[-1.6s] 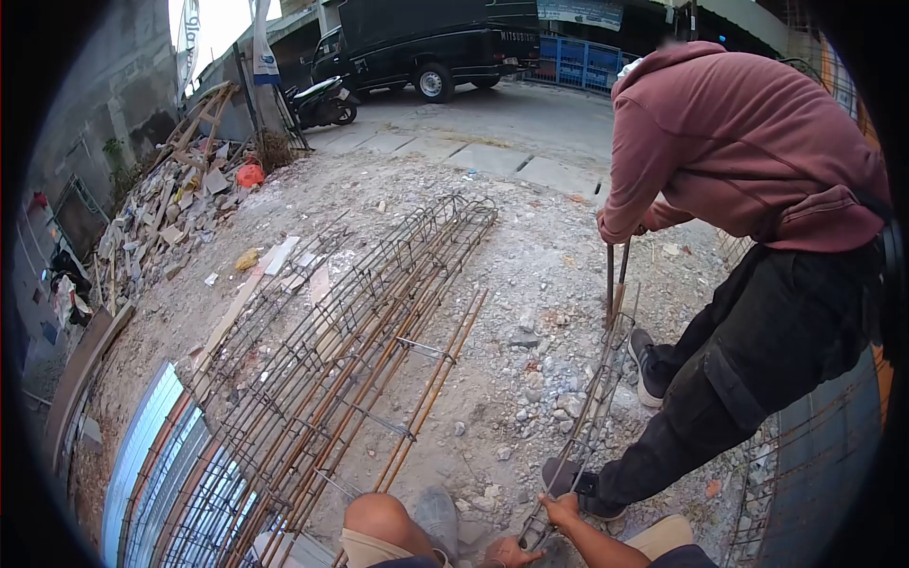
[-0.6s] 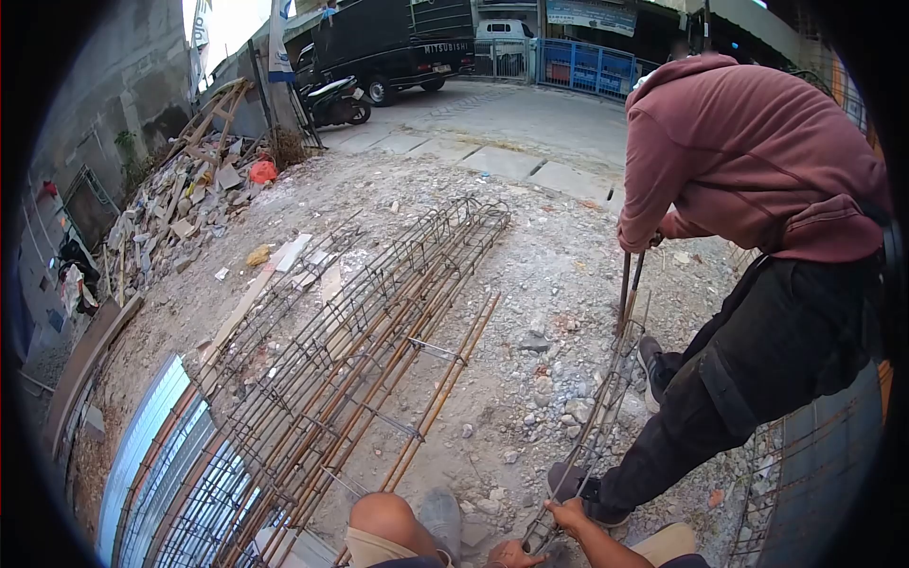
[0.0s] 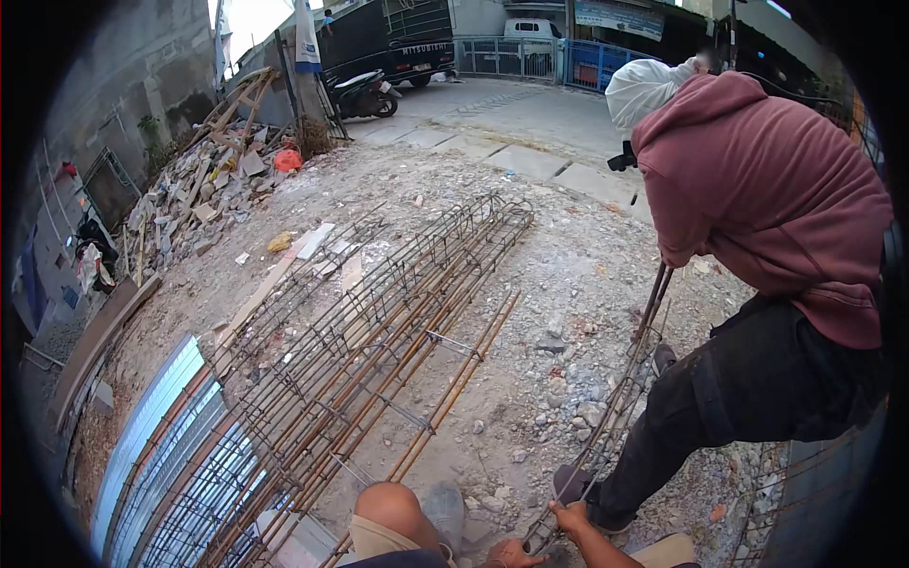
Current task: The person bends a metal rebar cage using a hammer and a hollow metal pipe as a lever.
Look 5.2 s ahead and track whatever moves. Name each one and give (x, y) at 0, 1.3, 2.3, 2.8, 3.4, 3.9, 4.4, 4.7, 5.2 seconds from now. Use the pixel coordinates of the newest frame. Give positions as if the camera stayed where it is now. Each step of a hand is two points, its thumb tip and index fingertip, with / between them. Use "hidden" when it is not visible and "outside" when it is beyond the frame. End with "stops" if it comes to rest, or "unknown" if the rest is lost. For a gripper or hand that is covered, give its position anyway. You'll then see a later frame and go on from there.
narrow rebar cage: (585, 466) (570, 482) (571, 481) (568, 483) outside (573, 480) stops

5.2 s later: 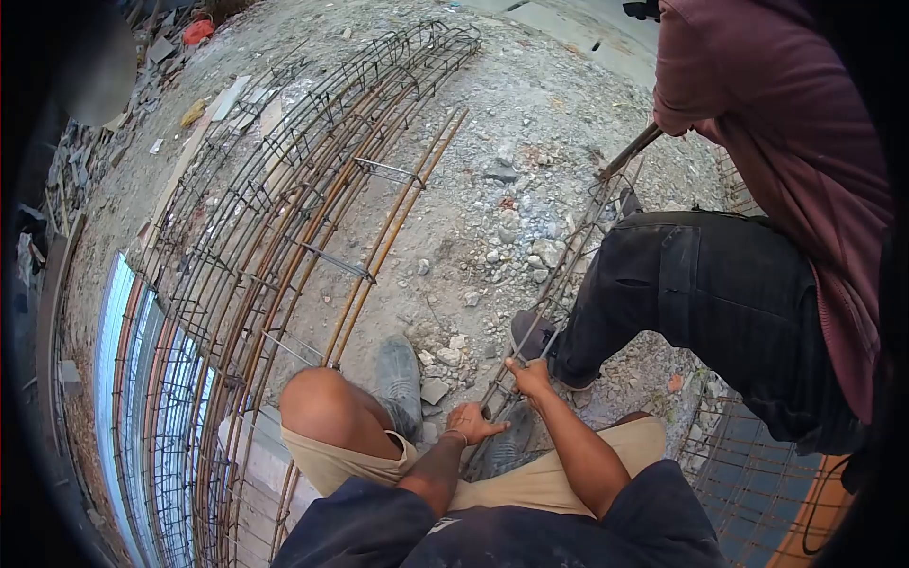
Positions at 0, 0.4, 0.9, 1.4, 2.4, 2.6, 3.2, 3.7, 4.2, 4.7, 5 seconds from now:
right hand: (507, 359)/(516, 364) (504, 360)/(529, 364) (507, 358)/(517, 362) (506, 356)/(522, 364) (495, 352)/(537, 354) (499, 354)/(534, 355) (510, 352)/(520, 361) (510, 351)/(519, 362) (509, 354)/(517, 363) (510, 354)/(519, 357) (506, 357)/(524, 355)

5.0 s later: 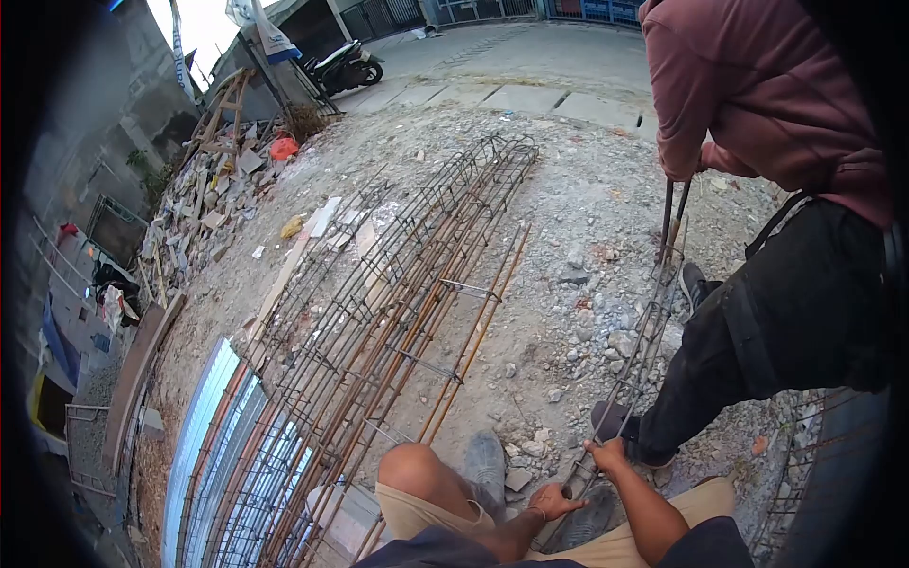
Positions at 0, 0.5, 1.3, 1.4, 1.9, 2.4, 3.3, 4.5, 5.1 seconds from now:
narrow rebar cage: (614, 412) (616, 412) (615, 412) (616, 412) (616, 411) (617, 412) (615, 412) (588, 377) (588, 377)
dark metal bending bar: (668, 216) (668, 216) (668, 216) (668, 216) (668, 216) (668, 216) (668, 216) (616, 215) (654, 384)
left hand: (587, 504)/(562, 499) (588, 503)/(565, 499) (586, 504)/(564, 500) (586, 503)/(563, 500) (586, 503)/(564, 500) (585, 503)/(564, 499) (587, 503)/(564, 500) (588, 440)/(570, 426) (632, 412)/(620, 395)
right hand: (584, 444)/(603, 441) (583, 443)/(612, 441) (583, 441)/(608, 445) (583, 441)/(609, 444) (582, 441)/(612, 443) (583, 441)/(612, 443) (582, 441)/(610, 445) (592, 277)/(604, 270) (690, 346)/(698, 338)

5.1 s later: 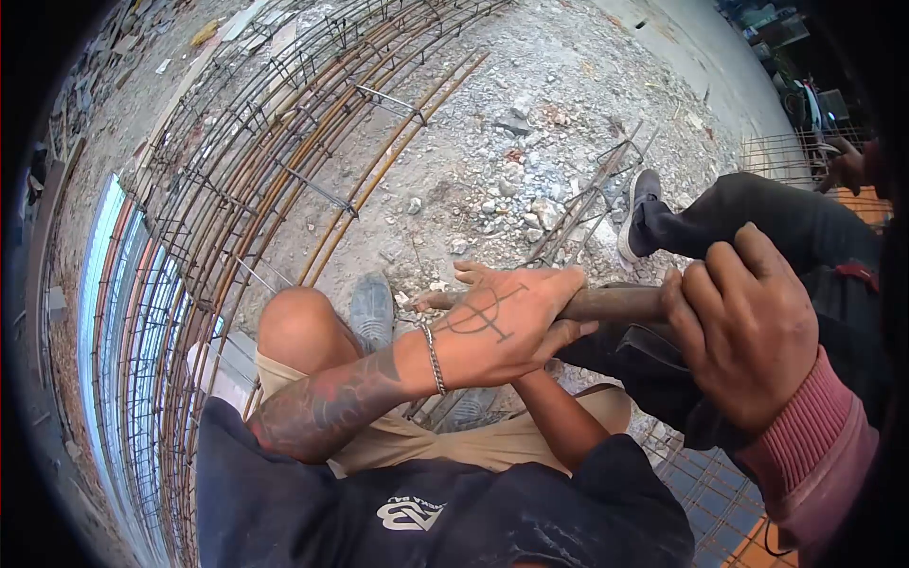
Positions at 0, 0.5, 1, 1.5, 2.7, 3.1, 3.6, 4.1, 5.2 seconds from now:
dark metal bending bar: (611, 304) (639, 510) (580, 474) hidden (634, 113) stops
left hand: (579, 332)/(568, 303) (595, 464)/(605, 424) (575, 479)/(592, 450) (154, 448)/(154, 430) (155, 115)/(154, 126) (382, 154)/(365, 188) (112, 185)/(122, 202) (189, 360)/(198, 363) (318, 247)/(317, 255)
right hand: (691, 296)/(702, 292) (766, 423)/(754, 422) (491, 508)/(499, 487) (390, 470)/(419, 443) (576, 411)/(577, 391) (595, 501)/(622, 489) (412, 283)/(487, 257) (548, 484)/(563, 459) (501, 463)/(529, 460)

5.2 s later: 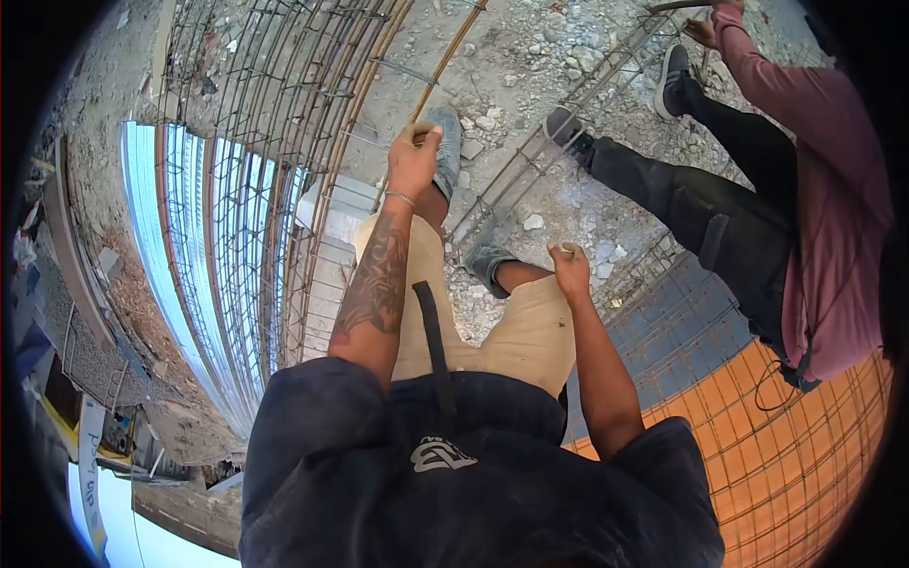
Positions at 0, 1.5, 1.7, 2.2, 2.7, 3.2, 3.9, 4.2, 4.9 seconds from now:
narrow rebar cage: (540, 153) (587, 93) (578, 99) (552, 124) (556, 126) (554, 121) stops
left hand: (439, 129)/(432, 128) (609, 195)/(615, 169) (602, 204)/(608, 178) (615, 235)/(625, 212) (602, 229)/(610, 206) (602, 231)/(609, 209) (612, 246)/(622, 224) (609, 242)/(618, 219) (605, 239)/(617, 216)
right hand: (550, 248)/(565, 248) (514, 158)/(525, 166) (515, 159)/(524, 165) (499, 163)/(511, 158) (502, 165)/(512, 160) (494, 164)/(505, 160) (502, 161)/(514, 155) (499, 158)/(508, 152) (477, 177)/(464, 180)

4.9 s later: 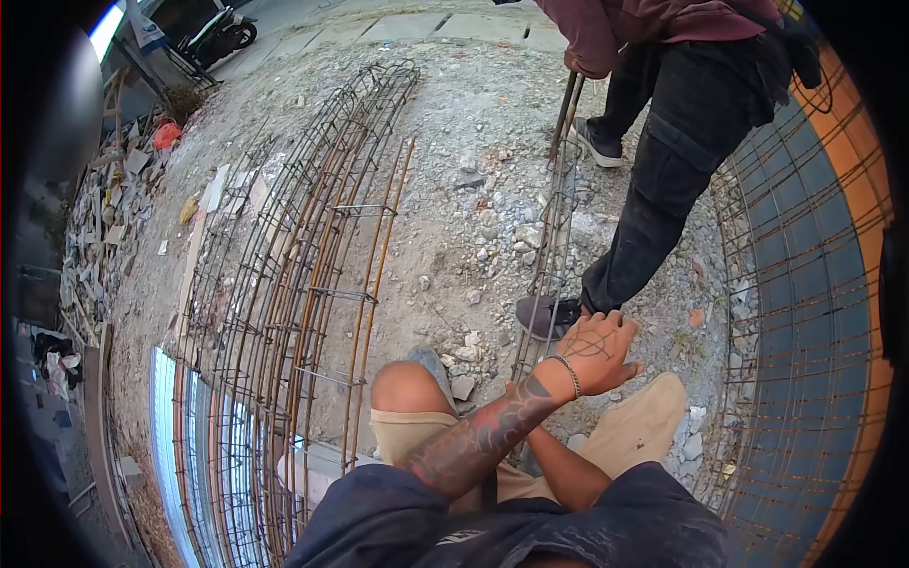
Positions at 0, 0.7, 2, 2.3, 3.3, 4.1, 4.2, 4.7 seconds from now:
right hand: (490, 424)/(480, 433) (443, 538)/(437, 540) (499, 397)/(506, 384) (498, 396)/(509, 385) (499, 383)/(508, 381) (499, 382)/(507, 377) (502, 381)/(512, 375) (500, 388)/(519, 385)

